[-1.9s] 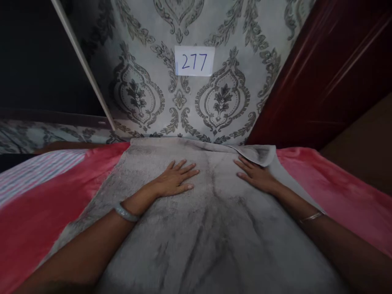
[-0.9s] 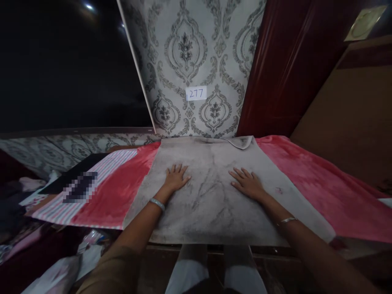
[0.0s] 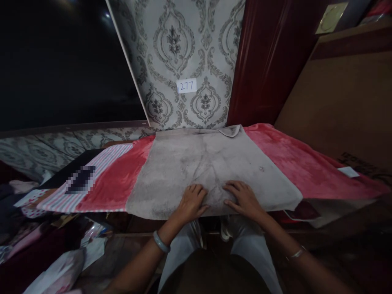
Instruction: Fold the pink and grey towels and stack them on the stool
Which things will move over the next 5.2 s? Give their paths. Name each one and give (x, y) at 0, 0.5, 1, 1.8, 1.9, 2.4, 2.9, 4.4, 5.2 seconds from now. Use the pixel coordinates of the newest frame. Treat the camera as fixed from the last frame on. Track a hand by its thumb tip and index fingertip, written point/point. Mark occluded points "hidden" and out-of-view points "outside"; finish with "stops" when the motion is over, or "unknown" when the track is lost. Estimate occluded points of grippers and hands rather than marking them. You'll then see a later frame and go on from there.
left hand: (208, 207)/(207, 194) (200, 194)/(199, 181) (172, 193)/(172, 185) (142, 189)/(138, 183) (149, 182)/(145, 175) (152, 159)/(146, 156) (153, 153)/(149, 150) (156, 150)/(154, 148) (156, 151)/(154, 151)
right hand: (224, 200)/(222, 188) (216, 190)/(211, 180) (230, 196)/(223, 188) (265, 185)/(264, 179) (263, 181)/(263, 174) (261, 160)/(258, 163) (251, 147)/(256, 142) (253, 145)/(252, 142) (254, 143)/(252, 142)

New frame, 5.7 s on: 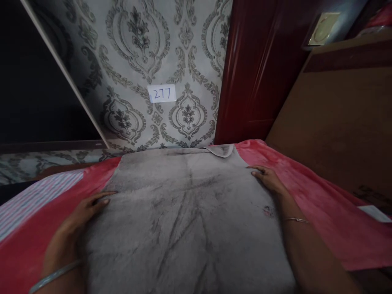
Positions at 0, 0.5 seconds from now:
left hand: (114, 200)/(112, 197) (108, 193)/(107, 196)

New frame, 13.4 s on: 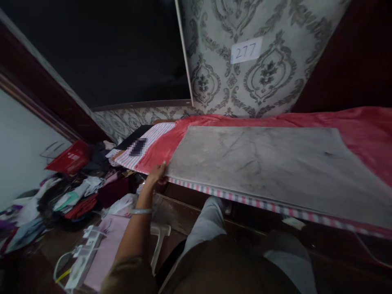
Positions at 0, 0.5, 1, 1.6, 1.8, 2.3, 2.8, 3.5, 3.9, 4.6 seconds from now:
grey towel: (257, 160) (246, 156) (243, 156) (247, 153) (248, 154) (253, 155) (256, 156) (256, 156) (259, 159) (252, 154)
left hand: (164, 162)/(166, 174) (173, 153)/(173, 162) (170, 160)/(167, 164) (172, 160)/(168, 164) (174, 160)/(168, 163) (173, 161)/(165, 160) (245, 190)/(248, 185) (241, 192)/(243, 194) (238, 192)/(244, 189) (197, 170)/(195, 159)

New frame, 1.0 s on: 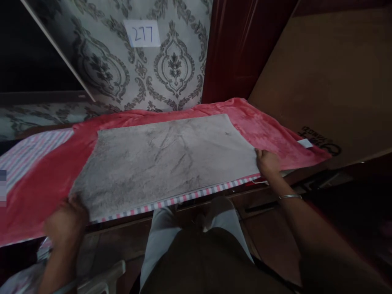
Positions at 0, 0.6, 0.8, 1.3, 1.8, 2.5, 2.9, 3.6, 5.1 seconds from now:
grey towel: (173, 160) (175, 157) (176, 158) (180, 157) (181, 159) (181, 159) (184, 162) (177, 159) (177, 159)
left hand: (75, 199)/(74, 205) (77, 198)/(73, 205) (81, 198)/(73, 204) (80, 200)/(63, 204) (184, 193)/(185, 186) (181, 197)/(183, 197) (178, 199)/(182, 193) (126, 194)/(119, 180) (188, 157)/(188, 142)
right hand: (257, 149)/(260, 155) (257, 150)/(260, 157) (255, 154)/(260, 158) (258, 156)/(260, 156) (207, 188)/(204, 185) (211, 187)/(206, 190) (207, 186)/(203, 181) (219, 175)/(214, 163) (207, 138)/(208, 130)

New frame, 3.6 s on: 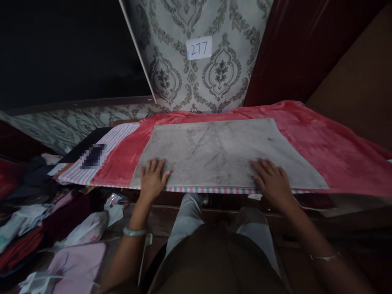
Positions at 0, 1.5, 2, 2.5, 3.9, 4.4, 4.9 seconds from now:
grey towel: (217, 152) (217, 152) (206, 148) (206, 152) hidden (212, 154) (211, 161)
left hand: (169, 171)/(165, 161) (222, 153)/(224, 140) (220, 155)/(224, 141) (221, 156)/(224, 141) unknown
right hand: (253, 175)/(249, 163) (245, 139)/(247, 130) (267, 116)/(271, 116) (268, 116)/(268, 117) unknown

